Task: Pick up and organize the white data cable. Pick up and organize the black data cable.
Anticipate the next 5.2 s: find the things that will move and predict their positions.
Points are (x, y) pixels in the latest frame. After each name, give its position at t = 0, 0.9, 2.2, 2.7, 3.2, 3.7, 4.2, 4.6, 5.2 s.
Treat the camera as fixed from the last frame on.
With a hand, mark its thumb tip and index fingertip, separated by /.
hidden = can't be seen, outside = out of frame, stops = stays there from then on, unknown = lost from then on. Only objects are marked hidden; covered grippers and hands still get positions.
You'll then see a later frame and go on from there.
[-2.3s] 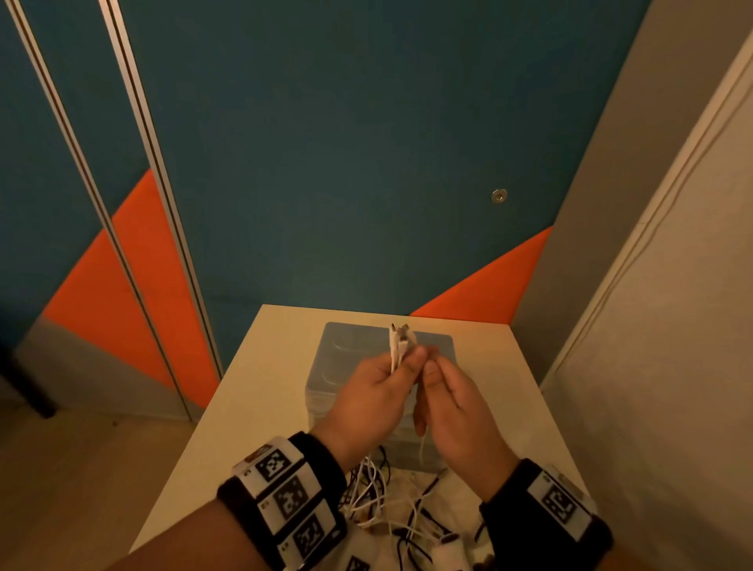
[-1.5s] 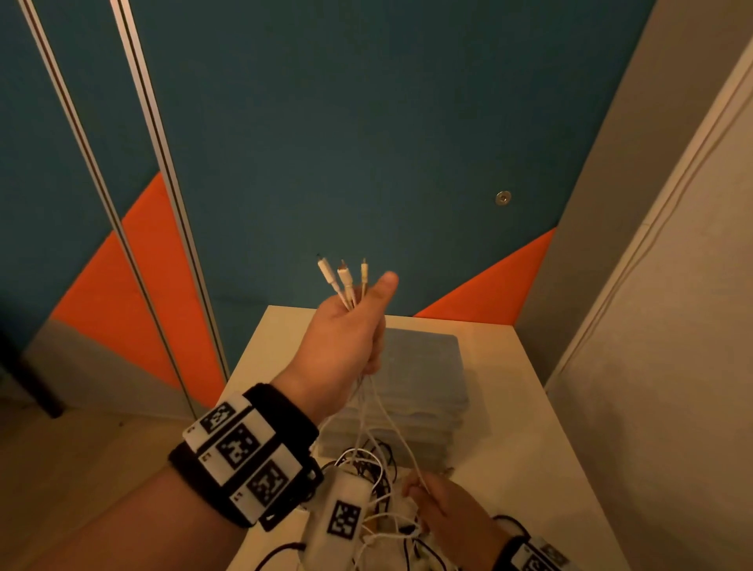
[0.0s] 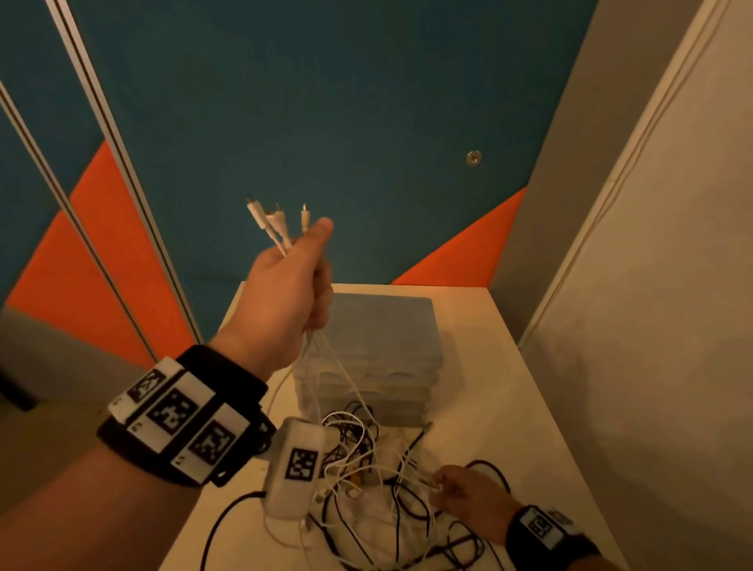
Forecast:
bunch of white data cables: (280, 231) (348, 321) (383, 259) (339, 142) (393, 287) (367, 249) (358, 252) (392, 293) (376, 261)
thick black cable: (402, 471) (399, 498) (411, 386) (387, 354) (439, 400) (426, 322) (448, 226) (432, 288) (403, 304)
left hand: (324, 224)/(305, 272) (389, 324)/(362, 367) (403, 248)/(414, 285) (372, 133)/(374, 190) (428, 302)/(430, 314) (394, 245)/(382, 279) (389, 249)/(368, 281) (428, 314)/(420, 323) (403, 258)/(413, 290)
right hand: (426, 499)/(431, 496) (400, 440)/(411, 452) (395, 311)/(402, 305) (423, 404)/(417, 412) (428, 319)/(419, 324) (413, 376)/(406, 383) (435, 360)/(425, 369) (412, 330)/(399, 323) (398, 403)/(395, 404)

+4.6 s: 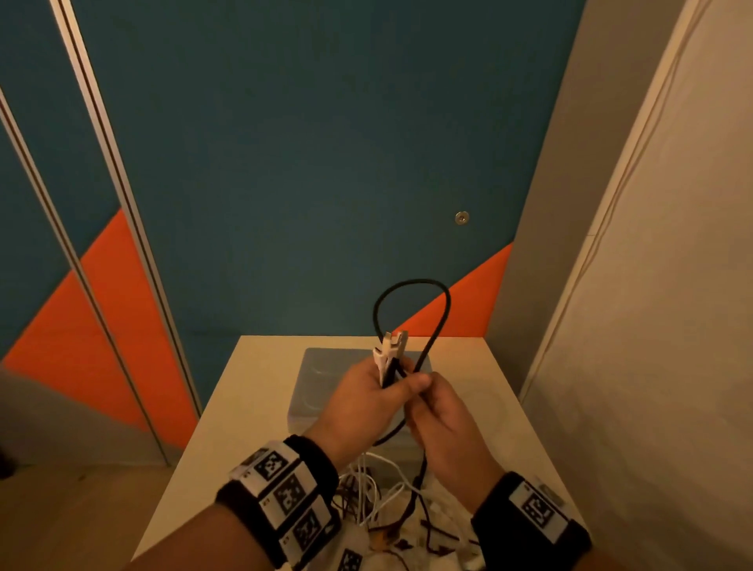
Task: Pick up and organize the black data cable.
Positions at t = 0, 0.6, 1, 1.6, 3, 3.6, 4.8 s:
bunch of white data cables: (388, 354) (372, 327) (337, 309) (385, 367) (380, 392) (396, 409) (387, 404)
thick black cable: (426, 348) (399, 364) (378, 360) (383, 466) (394, 444) (395, 467) (391, 461)
left hand: (422, 375)/(416, 384) (396, 324)/(407, 354) (364, 304)/(375, 331) (416, 387)/(392, 401) (392, 410)/(381, 431) (406, 426)/(397, 444) (415, 431)/(407, 446)
right hand: (408, 391)/(395, 384) (397, 465)/(394, 466) (404, 475)/(400, 478) (420, 472)/(417, 459) (400, 484)/(403, 440) (405, 441)/(398, 443) (414, 455)/(411, 433)

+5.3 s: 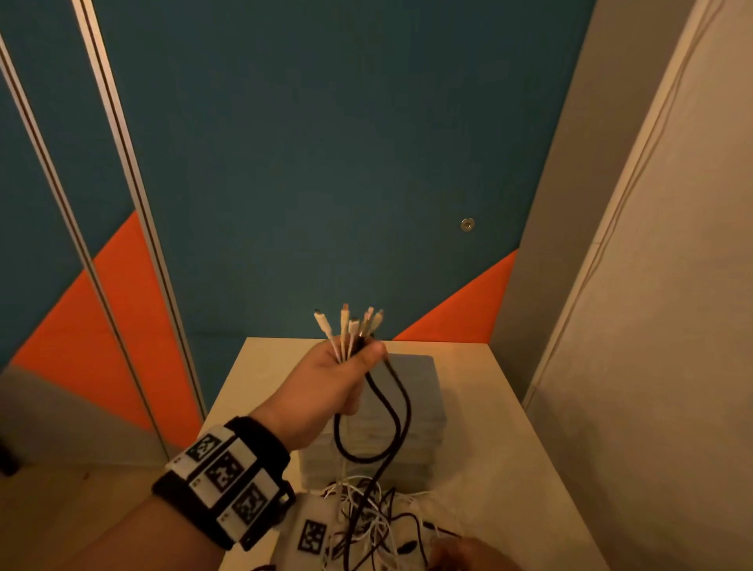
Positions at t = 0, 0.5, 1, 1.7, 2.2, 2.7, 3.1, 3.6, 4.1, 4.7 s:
bunch of white data cables: (380, 387) (365, 369) (349, 349) (375, 351) (387, 371) (383, 360) (386, 359) (391, 358) (395, 353) (399, 353)
thick black cable: (399, 452) (401, 443) (404, 433) (362, 471) (370, 488) (363, 483) (364, 482) (368, 489) (363, 491) (360, 483)

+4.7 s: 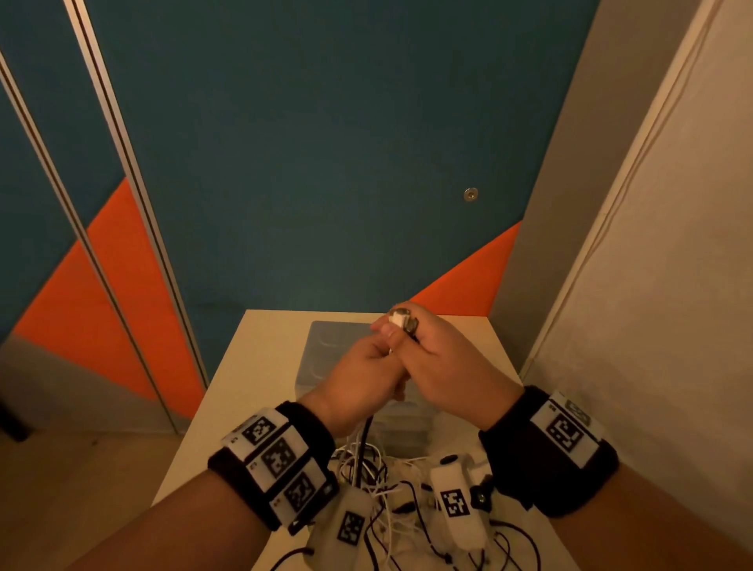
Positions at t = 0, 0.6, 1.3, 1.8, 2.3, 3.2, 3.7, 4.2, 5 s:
bunch of white data cables: (401, 323) (375, 332) (351, 330) (366, 323) (381, 320) (366, 326) (396, 341) stops
thick black cable: (361, 450) (351, 463) (330, 464) (347, 450) (376, 445) (360, 460) (364, 472) (358, 474) (352, 480)
single white data cable: hidden hidden (429, 497) (440, 380) (418, 350) (400, 432) hidden hidden hidden
left hand: (412, 350)/(422, 365) (396, 336)/(377, 368) (372, 335)/(353, 363) (387, 324)/(373, 353) (409, 314)/(426, 340) (395, 320)/(407, 359) (418, 344)/(431, 390) (423, 350)/(406, 386) (409, 375)/(426, 375)
right hand: (382, 325)/(377, 331) (440, 438)/(433, 436) (425, 497)/(440, 497) (458, 384)/(454, 383) (417, 362)/(415, 357) (412, 403)/(402, 402) (415, 355)/(408, 350) (429, 326)/(415, 279) (386, 355)/(383, 335)

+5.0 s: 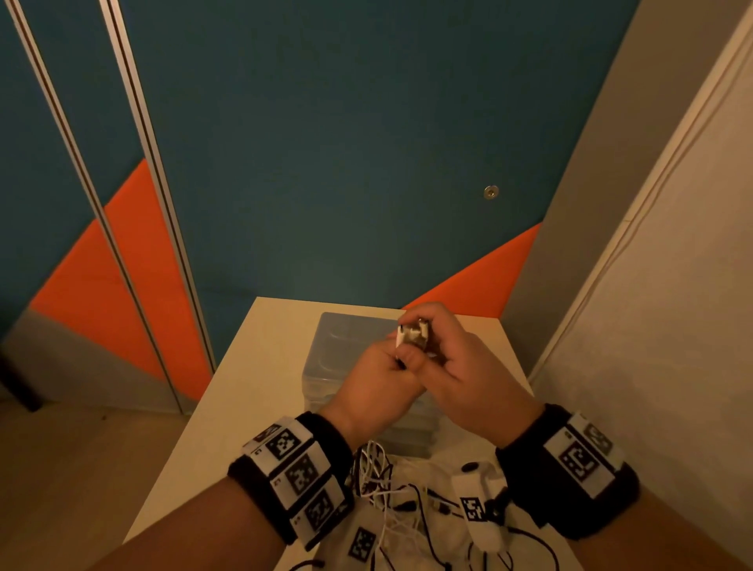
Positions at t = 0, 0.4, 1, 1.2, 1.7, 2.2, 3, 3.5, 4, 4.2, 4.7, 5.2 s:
bunch of white data cables: (412, 336) (404, 346) (377, 339) (370, 344) (405, 350) (429, 359) (390, 282) (421, 336) (430, 322) (400, 284) (432, 341) (435, 339)
thick black cable: (358, 474) (362, 482) (353, 477) (350, 492) (373, 488) (393, 494) (383, 429) (373, 466) (379, 458) (381, 434) hidden hidden
thin black cable with strap: (426, 527) (426, 527) (426, 527) (454, 558) (509, 516) (519, 432) (458, 403) (481, 424) (475, 415) (467, 379) (485, 436) (481, 405)
left hand: (421, 371)/(440, 373) (434, 353)/(419, 379) (411, 349)/(396, 380) (402, 356)/(382, 384) (437, 361)/(419, 388) (464, 364)/(466, 384) (420, 277)/(412, 321) (467, 363)/(452, 371) (447, 332)/(447, 357) (423, 289)/(440, 314) (471, 372)/(452, 371) (461, 359)/(450, 380)
right hand: (401, 349)/(399, 328) (437, 339)/(425, 296) (475, 493)/(488, 476) (474, 512)/(480, 514) (503, 470)/(507, 472) (502, 377)/(501, 380) (439, 453)/(445, 462) (456, 368)/(466, 354) (439, 379)/(442, 372) (442, 422)/(437, 424) (452, 371)/(443, 378) (440, 377)/(432, 371)

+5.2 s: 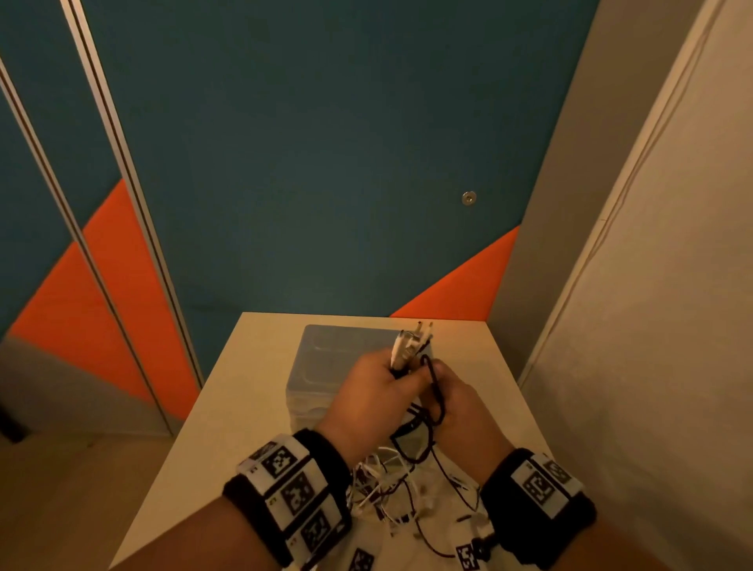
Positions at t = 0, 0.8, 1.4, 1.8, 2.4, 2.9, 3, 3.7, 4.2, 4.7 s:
bunch of white data cables: (409, 347) (383, 324) (415, 370) (394, 320) (383, 294) (409, 369) (404, 366) (370, 312) (352, 270) (394, 350)
thick black cable: hidden (334, 471) (345, 475) (351, 478) (336, 454) (342, 457) (344, 457) (351, 460) (341, 426) hidden
thin black cable with strap: (424, 414) (403, 404) (426, 440) (422, 391) (408, 370) (423, 423) (425, 422) (398, 365) (389, 342) (406, 405)
left hand: (436, 365)/(426, 387) (415, 324)/(394, 365) (439, 391)/(444, 394) (418, 335)/(424, 352) (411, 307)/(391, 346) (434, 395)/(431, 399) (438, 387)/(426, 402) (392, 334)/(379, 359) (374, 292)/(364, 318) (416, 371)/(399, 391)
right hand: (419, 385)/(410, 379) (422, 408)/(412, 410) (411, 396)/(393, 383) (407, 424)/(397, 422) (428, 427)/(423, 444) (425, 394)/(413, 400) (425, 395)/(416, 407) (416, 432)/(410, 393) (418, 451)/(428, 468) (422, 377)/(412, 382)

